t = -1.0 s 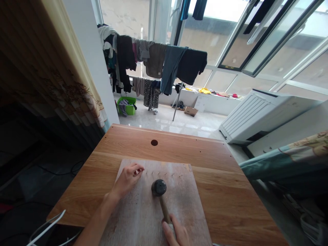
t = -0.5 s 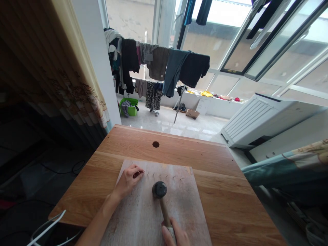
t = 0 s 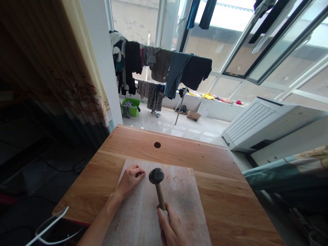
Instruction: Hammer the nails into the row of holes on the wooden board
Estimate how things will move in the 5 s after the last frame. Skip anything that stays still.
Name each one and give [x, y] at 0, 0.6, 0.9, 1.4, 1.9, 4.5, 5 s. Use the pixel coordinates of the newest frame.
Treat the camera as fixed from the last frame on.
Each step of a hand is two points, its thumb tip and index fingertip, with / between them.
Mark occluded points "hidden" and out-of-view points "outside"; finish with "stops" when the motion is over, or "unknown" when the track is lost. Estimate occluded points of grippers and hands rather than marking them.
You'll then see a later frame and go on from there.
black mallet with wooden handle: [159, 191] [154, 184] [157, 182] [160, 185] [158, 184] hidden hidden
left hand: [145, 172]/[146, 175] [143, 174]/[144, 178] [145, 173]/[145, 177] [145, 173]/[146, 176] [144, 173]/[146, 175] [137, 171]/[137, 173] [137, 172]/[138, 175]
right hand: [158, 218]/[157, 212] [151, 195]/[152, 202] [155, 193]/[151, 196] [158, 195]/[155, 193] [155, 194]/[151, 194] unknown

